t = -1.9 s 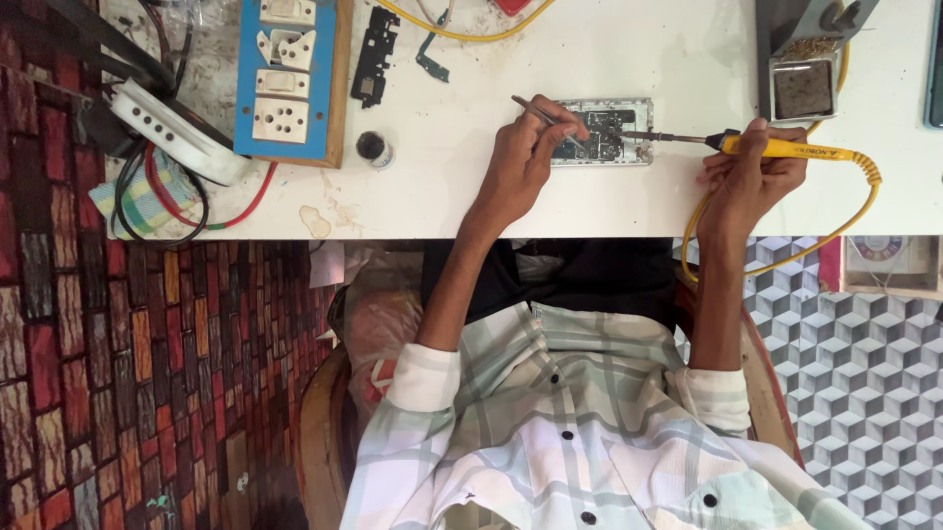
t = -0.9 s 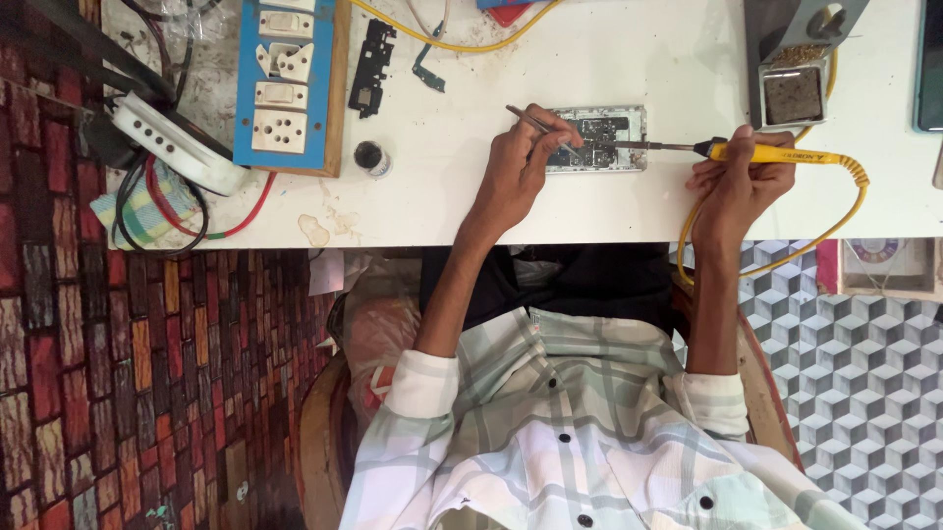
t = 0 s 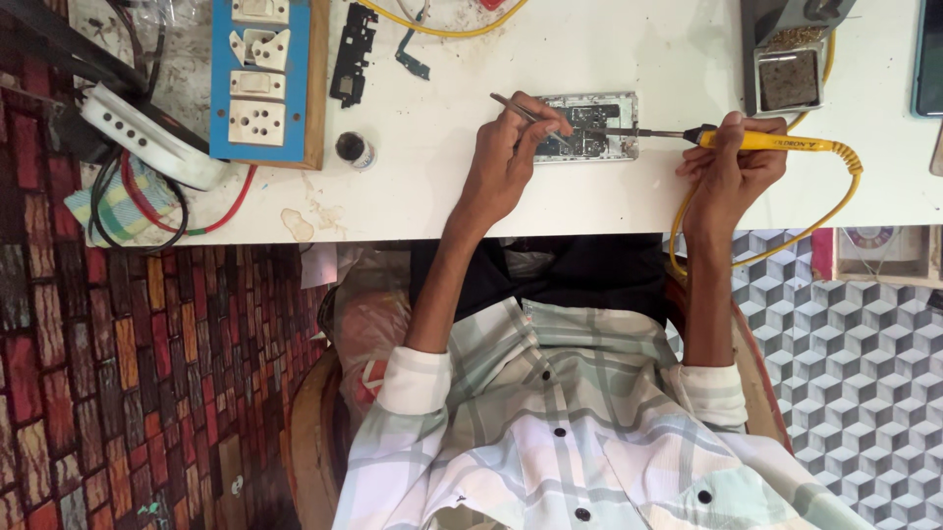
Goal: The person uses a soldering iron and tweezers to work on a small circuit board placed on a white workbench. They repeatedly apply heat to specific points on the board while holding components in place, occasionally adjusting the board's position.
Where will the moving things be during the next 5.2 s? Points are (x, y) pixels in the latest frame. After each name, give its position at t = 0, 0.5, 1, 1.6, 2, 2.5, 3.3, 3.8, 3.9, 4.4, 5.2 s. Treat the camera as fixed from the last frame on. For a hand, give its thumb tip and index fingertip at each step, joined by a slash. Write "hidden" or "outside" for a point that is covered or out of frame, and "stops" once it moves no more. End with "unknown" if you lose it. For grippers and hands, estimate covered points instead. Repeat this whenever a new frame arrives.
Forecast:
left hand: (550, 121)/(554, 123) (545, 119)/(553, 124) (546, 123)/(553, 129) (547, 121)/(553, 126) (545, 121)/(552, 125) (544, 122)/(551, 129) (542, 126)/(553, 129) (541, 122)/(549, 131) (538, 120)/(548, 132) (532, 118)/(544, 126) (530, 95)/(549, 104)

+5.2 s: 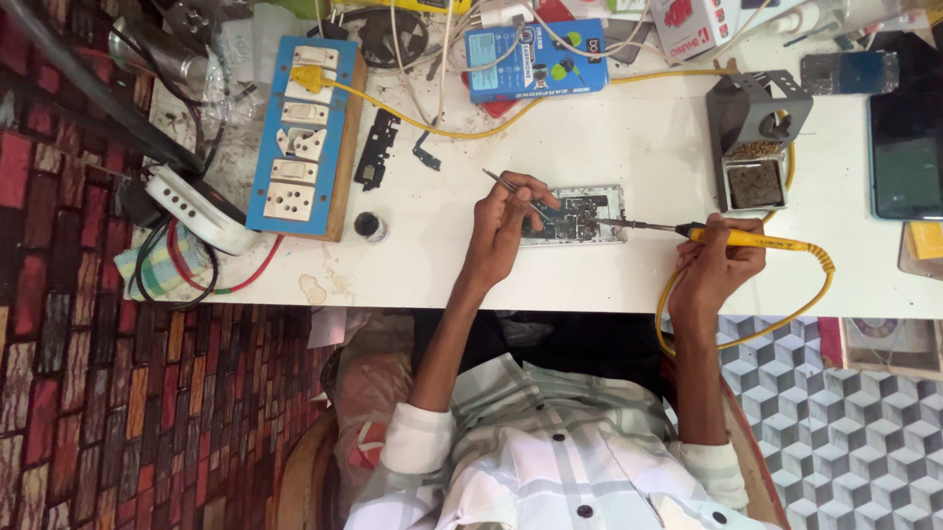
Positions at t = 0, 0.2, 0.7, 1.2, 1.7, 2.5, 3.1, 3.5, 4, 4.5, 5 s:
metal tweezers: (516, 193) (525, 196) (516, 178) (543, 203) (533, 192) stops
left hand: (527, 187)/(545, 194) (533, 192)/(549, 197) (536, 192)/(539, 202) (543, 234)/(534, 190) (546, 207)/(529, 185) (537, 180)/(545, 178) (535, 188)/(544, 188) (545, 192)/(550, 192) stops

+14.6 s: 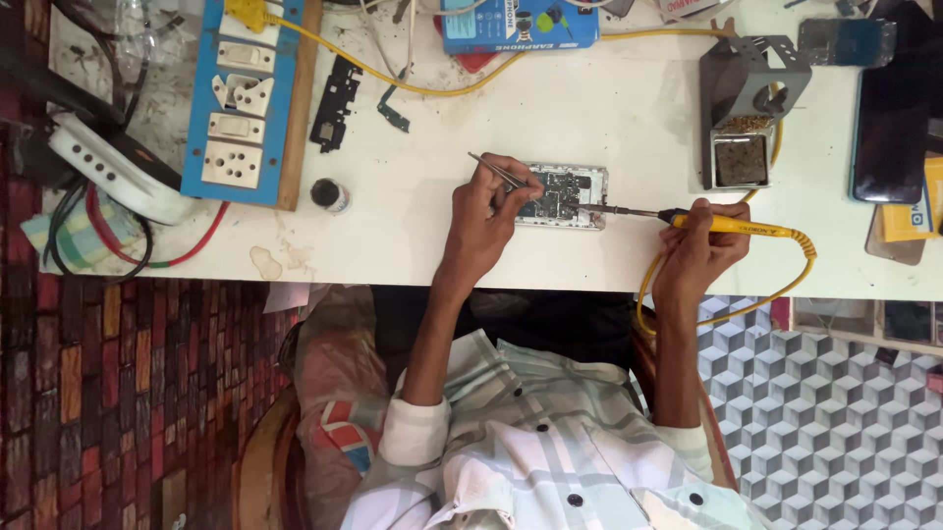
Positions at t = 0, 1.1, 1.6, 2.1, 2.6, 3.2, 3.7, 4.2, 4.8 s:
right hand: (706, 199)/(709, 217) (708, 200)/(709, 215) (708, 198)/(711, 212) (721, 201)/(720, 216) (728, 203)/(726, 221) (720, 201)/(720, 218) (716, 196)/(715, 211) (713, 195)/(712, 210) (729, 202)/(727, 222)

